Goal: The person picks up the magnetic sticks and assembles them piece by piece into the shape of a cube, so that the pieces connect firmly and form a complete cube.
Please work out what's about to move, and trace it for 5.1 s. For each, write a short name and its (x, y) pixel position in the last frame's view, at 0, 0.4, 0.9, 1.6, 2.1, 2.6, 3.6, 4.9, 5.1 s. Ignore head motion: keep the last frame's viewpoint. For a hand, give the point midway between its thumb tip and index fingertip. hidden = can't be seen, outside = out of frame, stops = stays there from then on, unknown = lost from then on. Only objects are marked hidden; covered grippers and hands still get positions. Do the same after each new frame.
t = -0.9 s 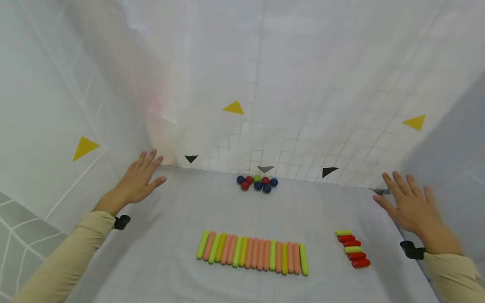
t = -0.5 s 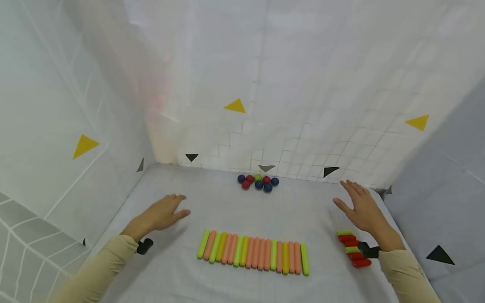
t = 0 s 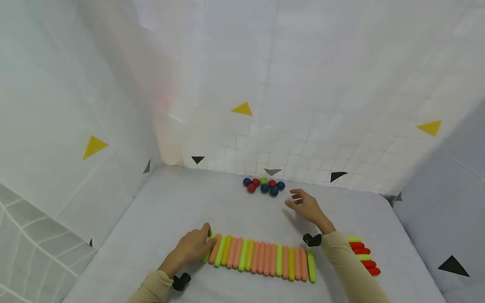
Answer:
long lime-green magnetic stick: (209, 248) (211, 242) (202, 238) (223, 214) (235, 216) (236, 217) (236, 217) (227, 210) (228, 210)
blue magnetic ball: (274, 192) (274, 192) (272, 191) (275, 195) (258, 201) (245, 203) (240, 202) (230, 197) (230, 197)
left hand: (219, 240) (215, 245) (206, 237) (229, 208) (241, 213) (242, 214) (241, 213) (233, 209) (233, 209)
right hand: (293, 197) (285, 191) (279, 192) (282, 193) (264, 201) (251, 202) (247, 200) (238, 235) (237, 236)

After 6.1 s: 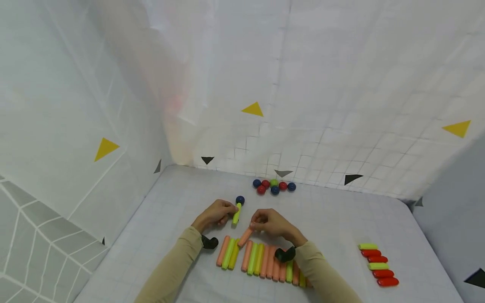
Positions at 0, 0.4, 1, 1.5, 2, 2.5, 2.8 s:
long pink magnetic stick: (246, 237) (259, 207) (255, 200) stops
left hand: (243, 212) (244, 212) (245, 213) (244, 212) (243, 201) (253, 203) (251, 203)
right hand: (256, 225) (273, 205) (270, 199) (270, 199) (269, 200) (271, 198) (271, 192)

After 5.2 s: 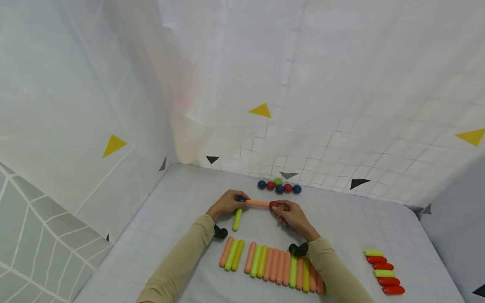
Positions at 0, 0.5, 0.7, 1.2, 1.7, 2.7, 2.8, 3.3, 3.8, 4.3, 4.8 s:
long lime-green magnetic stick: (231, 255) (231, 255) (231, 255) (231, 255) (231, 255) (237, 253) (238, 251) (237, 248) (257, 226) (271, 220) (275, 217)
right hand: (279, 206) (278, 206) (279, 205) (280, 204) (270, 218) (243, 249) (244, 249) (244, 248) (263, 227) (277, 220) (281, 216)

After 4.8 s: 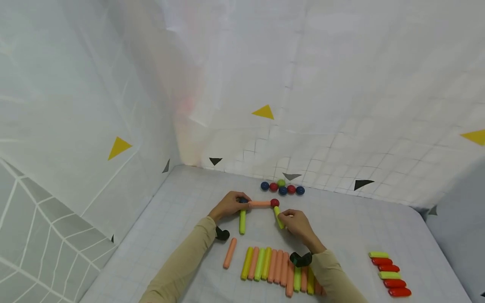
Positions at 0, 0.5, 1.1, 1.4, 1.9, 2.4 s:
long lime-green magnetic stick: (242, 221) (244, 224) (251, 229) (258, 234) stops
blue magnetic ball: (242, 201) (241, 207) (237, 216) (242, 225) stops
long pink magnetic stick: (259, 204) (256, 203) (248, 205) (247, 210) stops
red magnetic ball: (274, 203) (270, 199) (257, 195) (252, 198) stops
long lime-green magnetic stick: (279, 218) (278, 210) (270, 204) (268, 203) stops
left hand: (257, 205) (249, 208) (247, 221) (250, 221) (251, 197) (262, 199)
right hand: (285, 217) (285, 213) (281, 205) (282, 204) (290, 196) (286, 191)

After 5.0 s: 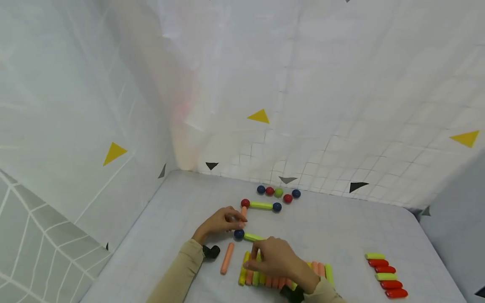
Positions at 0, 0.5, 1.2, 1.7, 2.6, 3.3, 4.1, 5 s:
long yellow magnetic stick: (245, 268) (243, 263) (242, 257) (287, 223) (277, 222) stops
red magnetic ball: (288, 199) (288, 199) (288, 199) (288, 199) (288, 199) (287, 198) (290, 227) (275, 236)
left hand: (250, 223) (251, 226) (250, 225) (253, 229) (251, 236) (251, 235) (252, 232) (252, 231)
right hand: (254, 263) (248, 272) (250, 269) (292, 230) (284, 229) (294, 198) (296, 229) (280, 238)

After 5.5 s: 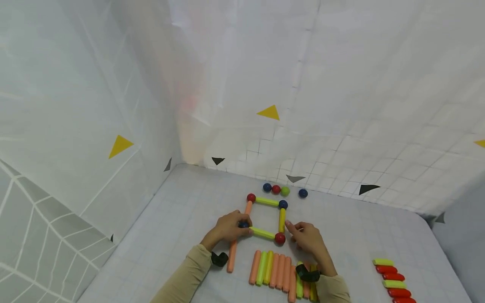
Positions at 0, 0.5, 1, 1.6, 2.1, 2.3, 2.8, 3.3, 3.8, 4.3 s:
blue magnetic ball: (244, 225) (245, 226) (246, 225) (253, 229) stops
long pink magnetic stick: (231, 257) (231, 257) (231, 257) (231, 257) (231, 257) (231, 257) (245, 264) (249, 262) stops
long lime-green magnetic stick: (335, 284) (335, 284) (335, 284) (335, 284) (335, 284) (335, 284) (335, 284) (334, 289) (332, 261) (287, 219)
left hand: (257, 231) (257, 231) (258, 228) (260, 230) (242, 232) (242, 241) (256, 248) (259, 229) stops
right hand: (293, 229) (289, 230) (291, 230) (300, 231) (334, 250) (338, 258) (336, 264) (331, 270) (337, 245) (303, 211)

